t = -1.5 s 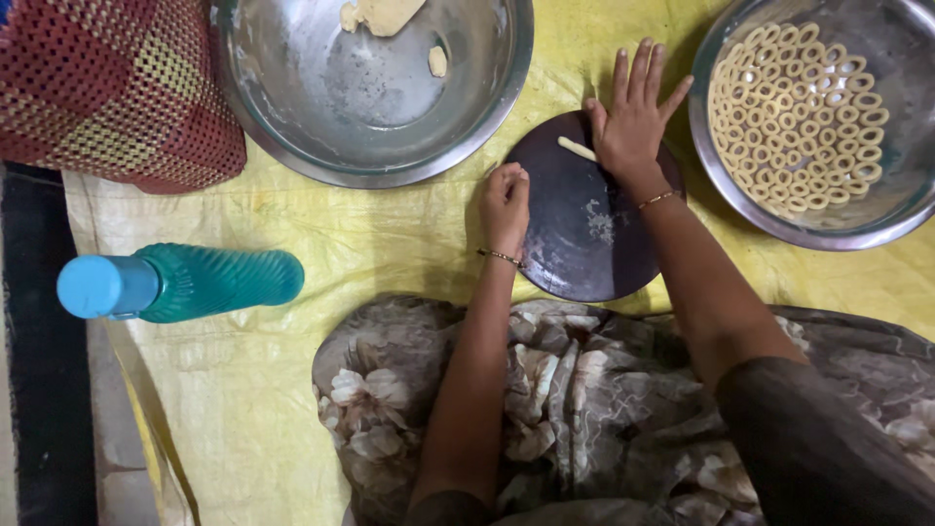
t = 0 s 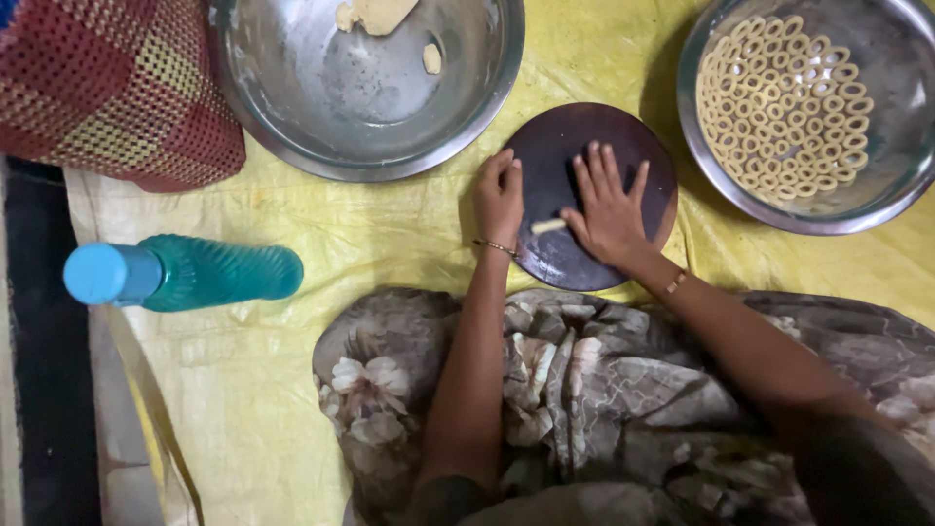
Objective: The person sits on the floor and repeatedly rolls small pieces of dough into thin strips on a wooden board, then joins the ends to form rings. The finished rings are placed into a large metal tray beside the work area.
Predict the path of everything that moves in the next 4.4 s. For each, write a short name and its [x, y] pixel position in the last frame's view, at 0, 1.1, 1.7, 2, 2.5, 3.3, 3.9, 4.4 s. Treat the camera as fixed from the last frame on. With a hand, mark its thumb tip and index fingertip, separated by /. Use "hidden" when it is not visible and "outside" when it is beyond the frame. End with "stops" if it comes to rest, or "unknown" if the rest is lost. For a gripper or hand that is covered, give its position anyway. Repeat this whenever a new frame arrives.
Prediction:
pale dough strip: [558, 224] [599, 190] [598, 219] [594, 180] [600, 252] [585, 230] [581, 190] [588, 219]
left hand: [516, 163]/[509, 150] [613, 156]/[578, 104] [610, 222]/[592, 162] [605, 135]/[571, 81] [605, 299]/[585, 237] [589, 251]/[564, 194] [580, 162]/[558, 106] [592, 241]/[581, 174]
right hand: [565, 206]/[584, 155] [698, 159]/[724, 131] [707, 156]/[738, 126] [701, 155]/[724, 127] [693, 155]/[712, 126] [692, 157]/[707, 130] [686, 161]/[701, 133] [688, 159]/[699, 130]

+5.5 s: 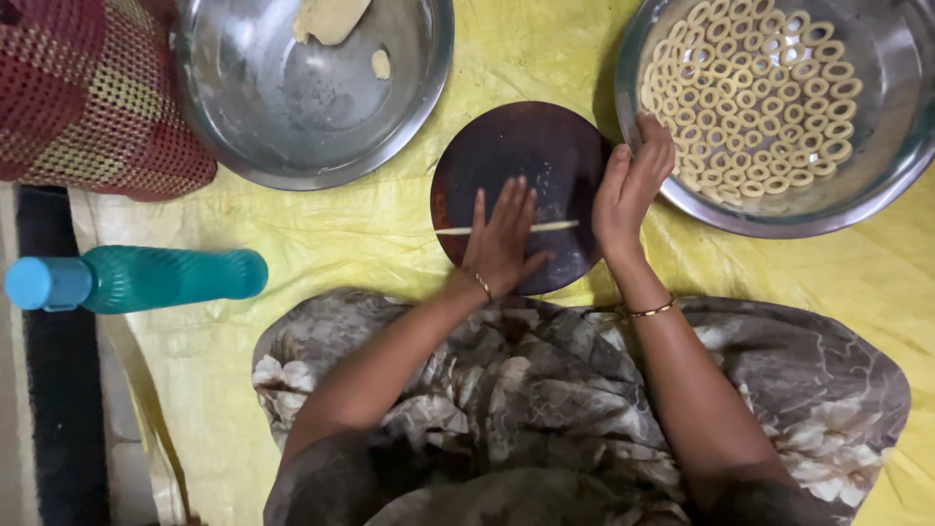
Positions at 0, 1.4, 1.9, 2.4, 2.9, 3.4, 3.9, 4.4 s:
pale dough strip: [507, 228] [487, 204] [487, 204] [487, 204] [487, 204] [501, 198] [509, 235] [512, 178]
left hand: [552, 254]/[529, 188] [467, 115]/[374, 78] [357, 119]/[231, 94] [341, 100]/[249, 58] [527, 143]/[464, 92] [599, 184]/[567, 119] [600, 265]/[590, 202] [597, 146]/[575, 86]
right hand: [622, 147]/[642, 118] [447, 288]/[425, 271] [415, 330]/[392, 312] [409, 338]/[397, 291] [593, 148]/[651, 101] [708, 108]/[749, 80] [667, 120]/[708, 85] [680, 112]/[715, 85]

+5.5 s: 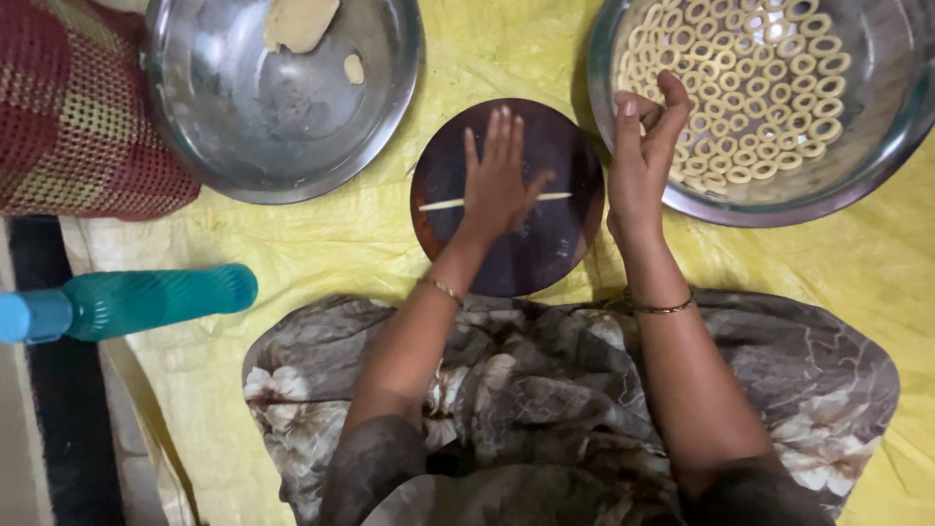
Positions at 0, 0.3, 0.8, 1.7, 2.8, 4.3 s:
pale dough strip: [494, 199] [498, 226] [501, 177] [496, 219] [499, 219] [505, 197]
left hand: [552, 172]/[514, 117] [547, 242]/[507, 176] [519, 133]/[475, 86] [487, 207]/[453, 152] [521, 204]/[481, 144] [558, 179]/[520, 119]
right hand: [628, 107]/[661, 74] [623, 109]/[656, 77] [624, 114]/[649, 83] [625, 116]/[643, 85] [629, 121]/[654, 93] [606, 136]/[620, 150]

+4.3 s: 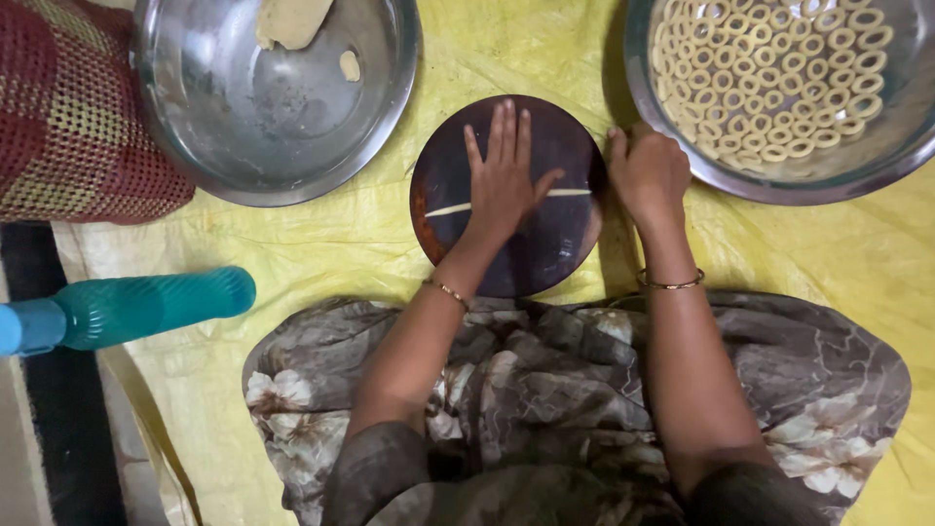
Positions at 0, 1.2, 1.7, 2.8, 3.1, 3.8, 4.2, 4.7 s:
pale dough strip: [507, 197] [512, 200] [524, 220] [524, 198] [518, 164] [524, 216] [513, 175] [518, 229]
left hand: [562, 174]/[523, 112] [609, 187]/[590, 120] [581, 230]/[551, 162] [531, 190]/[494, 129] [520, 119]/[474, 67] [514, 212]/[473, 155] [506, 131]/[463, 80] [525, 256]/[482, 188]
right hand: [612, 130]/[627, 144] [637, 103]/[638, 94] [625, 106]/[628, 94] [610, 110]/[618, 93] [610, 113]/[616, 98] [601, 116]/[604, 104] stops

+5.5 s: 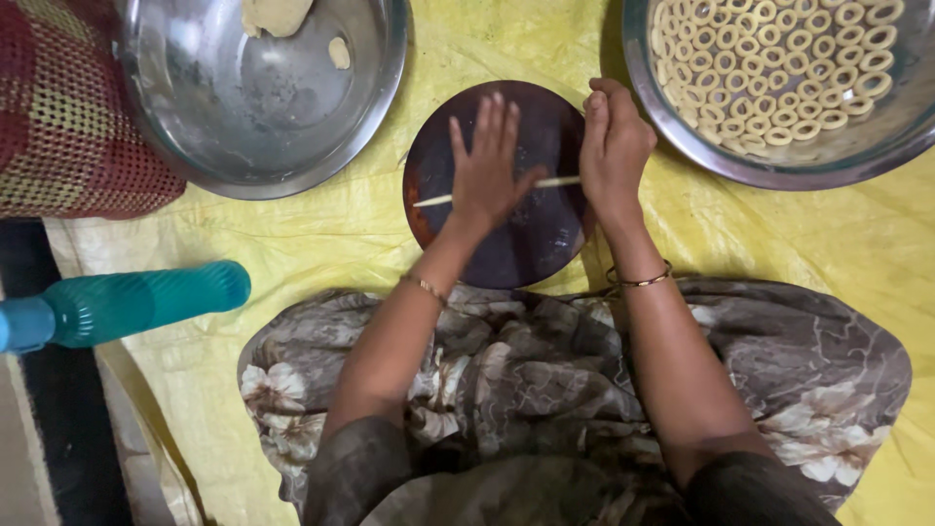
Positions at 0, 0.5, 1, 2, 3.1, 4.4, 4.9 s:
pale dough strip: [504, 188] [509, 213] [496, 177] [497, 173] [499, 167] [505, 198] [504, 204]
left hand: [543, 168]/[509, 104] [591, 216]/[560, 147] [584, 148]/[554, 79] [604, 111]/[561, 51] [553, 104]/[510, 47] [494, 198]/[470, 135] [499, 201]/[468, 141]
right hand: [600, 94]/[597, 85] [648, 87]/[637, 66] [672, 83]/[670, 54] [690, 82]/[684, 49] [677, 85]/[666, 52] [657, 88]/[644, 59] [648, 90]/[639, 63]

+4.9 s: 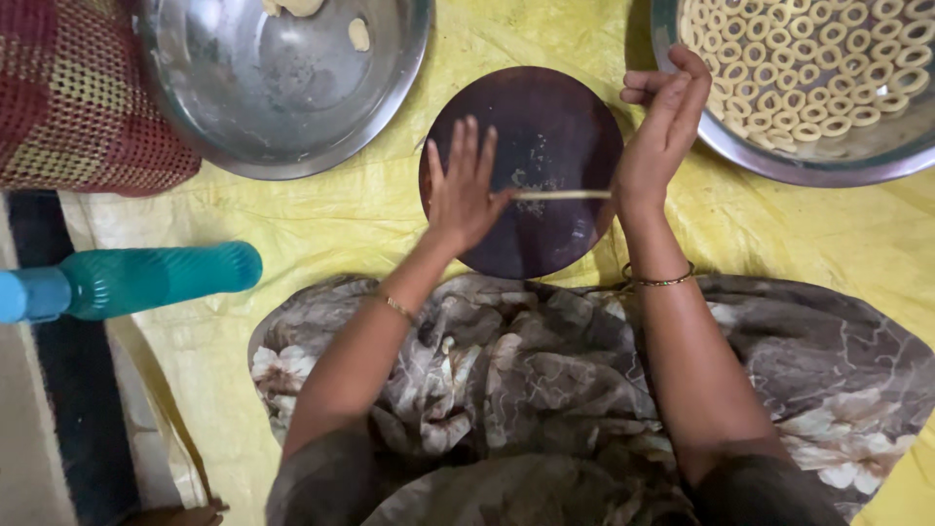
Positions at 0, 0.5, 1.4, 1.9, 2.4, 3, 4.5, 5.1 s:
pale dough strip: [522, 194] [520, 176] [520, 154] [521, 209] [520, 164] [529, 199] [511, 150] [522, 179]
left hand: [516, 192]/[487, 129] [512, 161]/[486, 96] [557, 95]/[512, 39] [573, 228]/[536, 158] [595, 117]/[556, 51] [614, 226]/[590, 152] [642, 110]/[615, 37] [520, 198]/[495, 145]
right hand: [681, 80]/[672, 50] [682, 81]/[674, 51] [685, 79]/[676, 52] [702, 73]/[687, 46] [756, 65]/[743, 32] [772, 66]/[756, 34] [774, 58]/[757, 28] [746, 58]/[726, 28]

